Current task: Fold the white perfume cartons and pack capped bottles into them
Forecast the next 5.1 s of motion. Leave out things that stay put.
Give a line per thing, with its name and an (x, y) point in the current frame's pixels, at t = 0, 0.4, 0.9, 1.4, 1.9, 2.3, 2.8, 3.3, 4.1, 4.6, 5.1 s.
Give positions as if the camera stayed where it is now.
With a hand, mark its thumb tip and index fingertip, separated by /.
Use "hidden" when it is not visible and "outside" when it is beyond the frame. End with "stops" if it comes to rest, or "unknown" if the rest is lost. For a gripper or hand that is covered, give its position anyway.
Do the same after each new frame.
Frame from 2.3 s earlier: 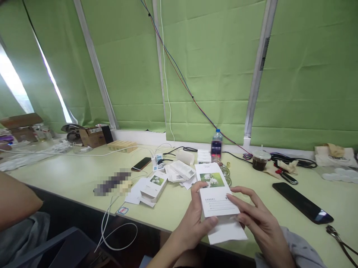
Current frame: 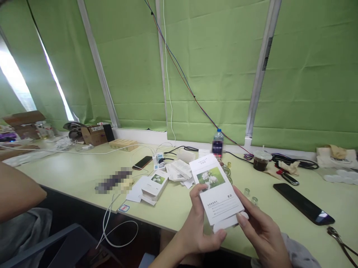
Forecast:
white perfume carton with flower picture: (216, 192) (216, 192) (216, 192) (218, 193) (219, 193) (219, 191) (222, 189) (226, 201) (219, 198) (216, 202) (212, 204)
left hand: (226, 233)/(208, 189) (221, 227)/(207, 186) (218, 222)/(207, 187) (229, 226)/(211, 195) (227, 224)/(211, 196) (215, 212)/(210, 192) (213, 206)/(217, 189) (219, 211)/(215, 187) (212, 207)/(210, 176) (209, 207)/(208, 176) (206, 207)/(204, 196)
right hand: (236, 213)/(232, 189) (235, 212)/(232, 188) (234, 214)/(232, 190) (236, 211)/(235, 191) (237, 212)/(236, 193) (237, 212)/(236, 193) (232, 207)/(227, 188) (230, 210)/(227, 198) (230, 204)/(223, 185) (232, 202)/(229, 193) (225, 209)/(219, 197)

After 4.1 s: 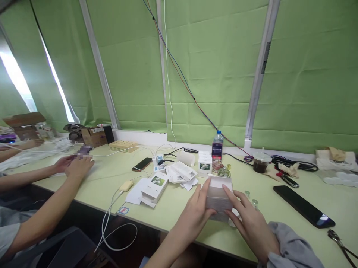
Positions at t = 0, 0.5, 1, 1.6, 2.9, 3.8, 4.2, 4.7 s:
white perfume carton with flower picture: (219, 199) (216, 204) (212, 206) stops
plain white cardboard liner: (234, 216) (234, 216) (234, 216) (234, 216) (241, 191) (229, 223) (220, 213) (227, 219)
left hand: (212, 209)/(210, 177) (209, 209)/(208, 178) (206, 209)/(204, 198) (206, 214)/(200, 209) (219, 251)/(209, 232) (227, 258)/(211, 181) (202, 198)/(203, 175) (210, 199)/(222, 194)
right hand: (230, 206)/(223, 187) (232, 203)/(229, 195) (225, 211)/(219, 199) (222, 213)/(216, 199) (250, 195)/(247, 184) (240, 196)/(215, 213) (251, 217)/(237, 187) (238, 229)/(232, 213)

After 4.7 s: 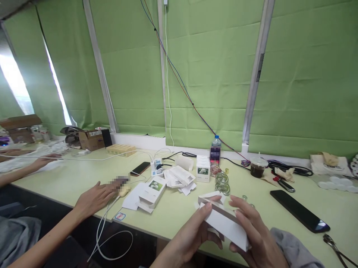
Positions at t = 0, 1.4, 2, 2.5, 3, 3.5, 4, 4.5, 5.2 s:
white perfume carton with flower picture: (214, 229) (218, 214) (223, 228) (225, 226) (223, 221) (226, 219) (228, 218) (229, 218) (225, 223)
plain white cardboard liner: (225, 223) (253, 201) (235, 217) (236, 222) (228, 212) (227, 214) hidden hidden hidden
left hand: (209, 203)/(221, 199) (214, 223)/(216, 199) (218, 237)/(232, 211) (220, 237)/(237, 214) (215, 228)/(229, 207) (219, 232)/(230, 208) (218, 231)/(228, 208) (215, 227)/(227, 211) (215, 225)/(218, 205)
right hand: (236, 234)/(230, 218) (273, 204)/(263, 188) (251, 218)/(239, 215) (254, 231)/(233, 225) (240, 218)/(225, 202) (238, 215)/(227, 214) (235, 208)/(234, 214) (237, 204)/(236, 205) (229, 200)/(229, 209)

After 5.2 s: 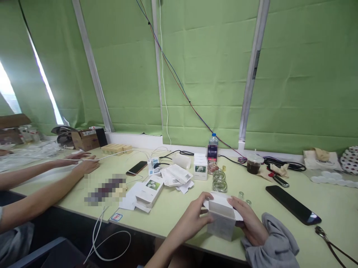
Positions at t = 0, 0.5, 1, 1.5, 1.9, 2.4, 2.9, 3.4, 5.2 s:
white perfume carton with flower picture: (222, 220) (216, 212) (218, 222) (202, 232) (218, 190) (217, 192) (216, 192) (207, 213) (201, 201)
left hand: (212, 222)/(215, 202) (207, 216)/(209, 199) (205, 216)/(200, 194) (193, 204)/(199, 200) (201, 195)/(204, 184) (207, 208)/(204, 186) (208, 209)/(204, 188) (198, 220)/(201, 183) (194, 207)/(187, 175)
right hand: (226, 197)/(226, 206) (233, 193)/(230, 195) (250, 191)/(247, 193) (215, 223)/(204, 228) (226, 205)/(222, 194) (230, 203)/(220, 196) (229, 204)/(220, 195) (222, 212)/(209, 212) unknown

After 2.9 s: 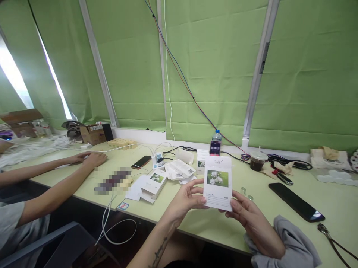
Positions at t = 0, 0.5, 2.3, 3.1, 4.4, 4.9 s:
white perfume carton with flower picture: (218, 185) (209, 205) (203, 194) stops
round glass perfume bottle: (223, 180) (223, 180) hidden (233, 204) (235, 205) (233, 207)
left hand: (209, 201)/(206, 182) (200, 210)/(203, 177) (196, 200)/(190, 170) (268, 257)/(255, 218) (235, 219)/(231, 192) (231, 213)/(234, 203)
right hand: (230, 197)/(221, 189) (223, 205)/(211, 204) unknown

